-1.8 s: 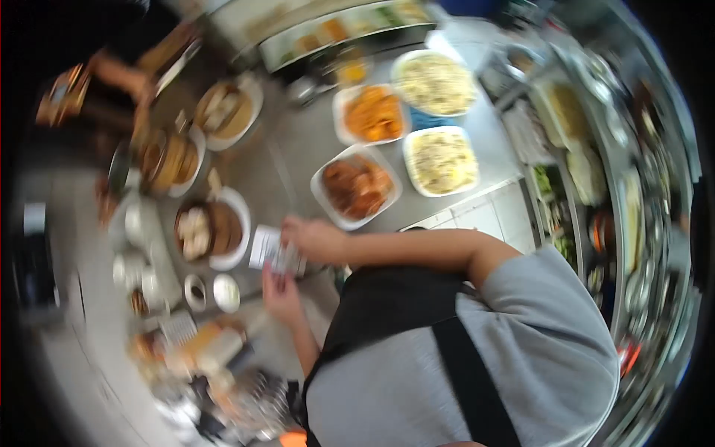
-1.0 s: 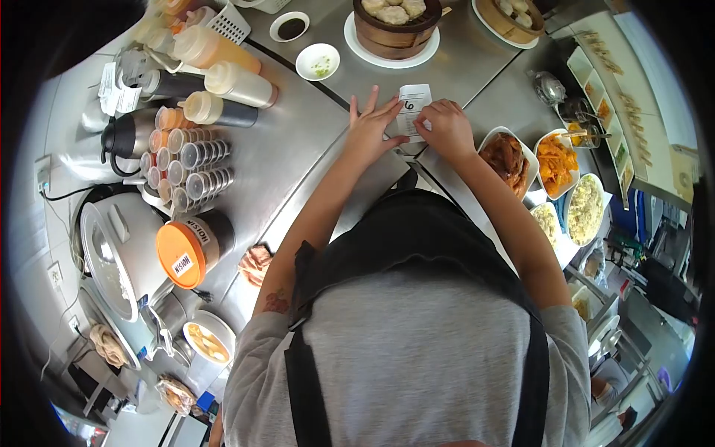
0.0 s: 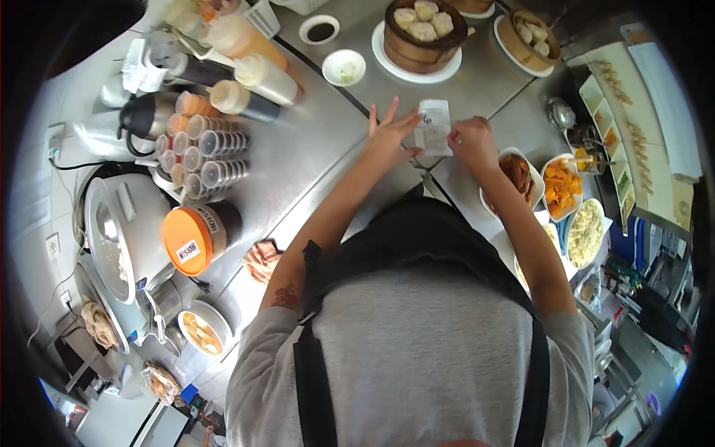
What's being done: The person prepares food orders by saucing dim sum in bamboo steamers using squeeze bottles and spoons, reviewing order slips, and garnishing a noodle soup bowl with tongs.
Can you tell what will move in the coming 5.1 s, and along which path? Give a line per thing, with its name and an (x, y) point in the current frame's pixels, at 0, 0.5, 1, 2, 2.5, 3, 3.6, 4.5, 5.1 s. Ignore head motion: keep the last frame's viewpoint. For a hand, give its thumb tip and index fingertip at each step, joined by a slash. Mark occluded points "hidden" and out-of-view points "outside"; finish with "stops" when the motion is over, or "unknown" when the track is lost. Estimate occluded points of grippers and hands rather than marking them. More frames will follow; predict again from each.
right hand: (452, 140)/(458, 139) (452, 131)/(463, 129) (484, 128)/(494, 127) unknown

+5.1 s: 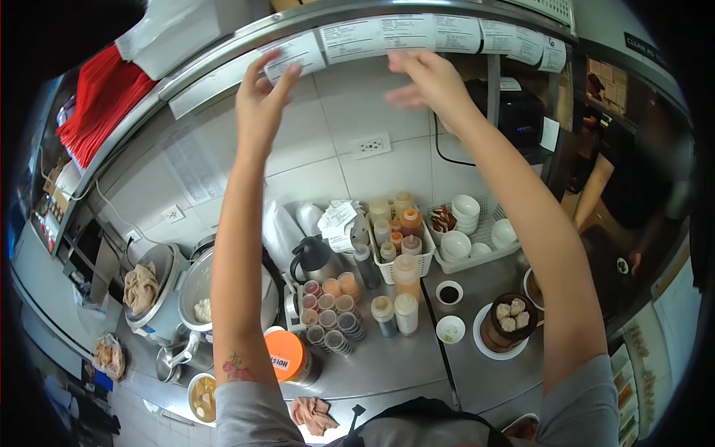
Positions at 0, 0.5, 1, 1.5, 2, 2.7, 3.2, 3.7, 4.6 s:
printed order slip: hidden (514, 79) (396, 252) (231, 97) hidden hidden hidden hidden hidden
printed order slip: hidden hidden (332, 216) (212, 384) (190, 431) outside hidden hidden hidden
left hand: (296, 71)/(284, 62) (430, 260)/(438, 261) (367, 216)/(367, 195) (208, 376)/(208, 356) (185, 423)/(204, 400) outside unknown
right hand: (399, 64)/(395, 67) (517, 79)/(523, 76) (421, 258)/(417, 256) (237, 95)/(233, 86) (203, 283)/(205, 258) outside outside unknown

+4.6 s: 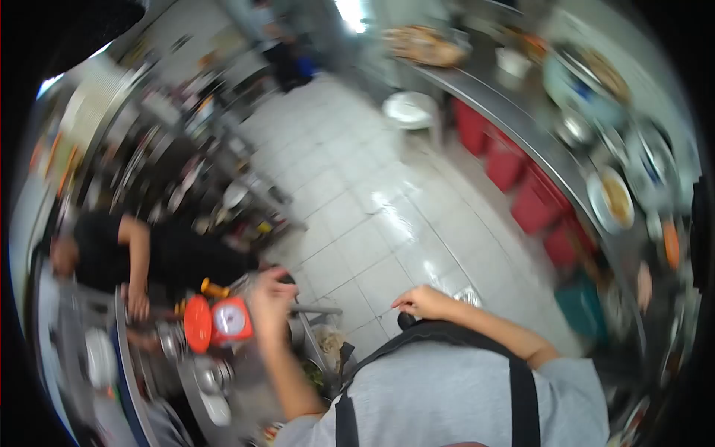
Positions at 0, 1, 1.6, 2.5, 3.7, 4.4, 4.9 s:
metal tongs: hidden (615, 138) (606, 123) (639, 188) (631, 182) (644, 169) (646, 171)
left hand: (290, 288)/(284, 273) (586, 200)/(585, 199) (577, 169)/(579, 167) stops
right hand: (403, 309)/(397, 304) (640, 252)/(636, 262) (602, 126)/(602, 122) (646, 210)/(644, 200) (637, 197)/(633, 192) (654, 191)/(652, 185) (655, 194)/(654, 186)

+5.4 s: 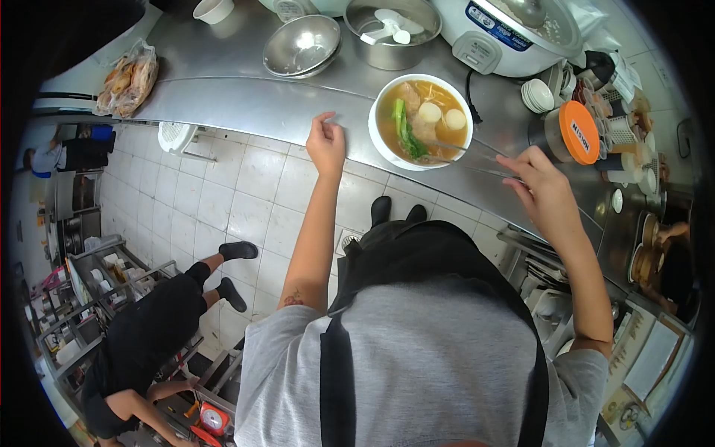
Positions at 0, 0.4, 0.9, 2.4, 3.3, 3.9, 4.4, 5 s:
metal tongs: (469, 160) (476, 39) (459, 35) hidden hidden hidden hidden hidden
white bowl of noodle soup: (422, 122) (422, 122) (422, 122) (421, 123) (586, 242) (622, 260) stops
left hand: (334, 126)/(332, 116) (336, 124)/(335, 113) (355, 113)/(355, 101) (376, 90)/(386, 99) (584, 205)/(578, 189) (629, 235)/(626, 226) (631, 237)/(629, 230) (635, 253)/(634, 249)
right hand: (512, 183)/(505, 161) (513, 55)/(509, 39) (474, 54)/(457, 20) (475, 138)/(465, 129) (607, 267)/(601, 251) (628, 283)/(625, 274) (628, 283)/(624, 274) (571, 367)/(565, 372)

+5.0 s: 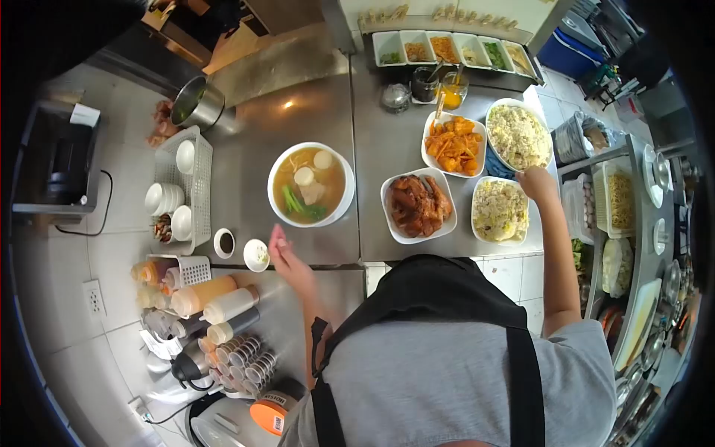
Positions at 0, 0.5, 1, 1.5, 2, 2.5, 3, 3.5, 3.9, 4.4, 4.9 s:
blue cloth: (498, 165) (498, 165) (564, 140) (310, 133) (272, 180) (357, 206) (338, 240) stops
left hand: (281, 239)/(279, 225) (344, 206)/(339, 189) (270, 236)/(264, 225) (263, 190)/(268, 192) (263, 186)/(266, 194) (261, 190)/(263, 192) (280, 231)/(280, 232) (347, 259)/(339, 251) (335, 271)/(316, 267) (332, 268)/(314, 261) (330, 267)/(313, 261)
right hand: (517, 175)/(527, 178) (520, 170)/(521, 178) (569, 122)/(551, 115) (299, 130)/(300, 132) (265, 174)/(269, 177) (344, 191)/(336, 187) (345, 244)/(338, 226) (383, 55)/(389, 55) (392, 43)/(394, 42) (395, 50)/(395, 49) (406, 55)/(401, 53)

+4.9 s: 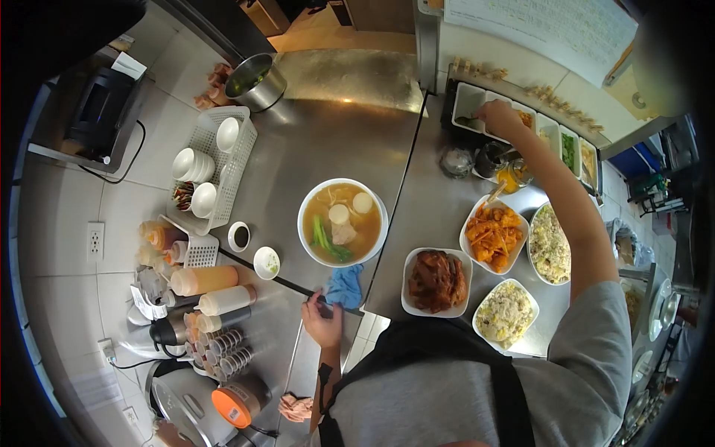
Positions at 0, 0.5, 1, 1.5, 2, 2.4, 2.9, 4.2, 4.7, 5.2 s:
metal spoon: (474, 120) (483, 115) (432, 127) (346, 205) (390, 169) (493, 109) hidden (600, 159) (590, 167) (607, 164)
left hand: (333, 305)/(320, 294) (335, 306)/(321, 295) (334, 307)/(318, 297) (331, 309)/(316, 299) (325, 313)/(320, 304) (324, 308)/(317, 300) outside (580, 415)/(584, 422) (589, 416)/(592, 423) (588, 424)/(588, 426)
right hand: (485, 120)/(480, 117) (494, 114)/(498, 122) (458, 132)/(449, 134) (371, 206)/(365, 196) (405, 184)/(401, 180) (497, 116)/(497, 120) (551, 134)/(551, 136) (607, 170)/(609, 162) (597, 176)/(599, 168) (612, 175)/(614, 169)

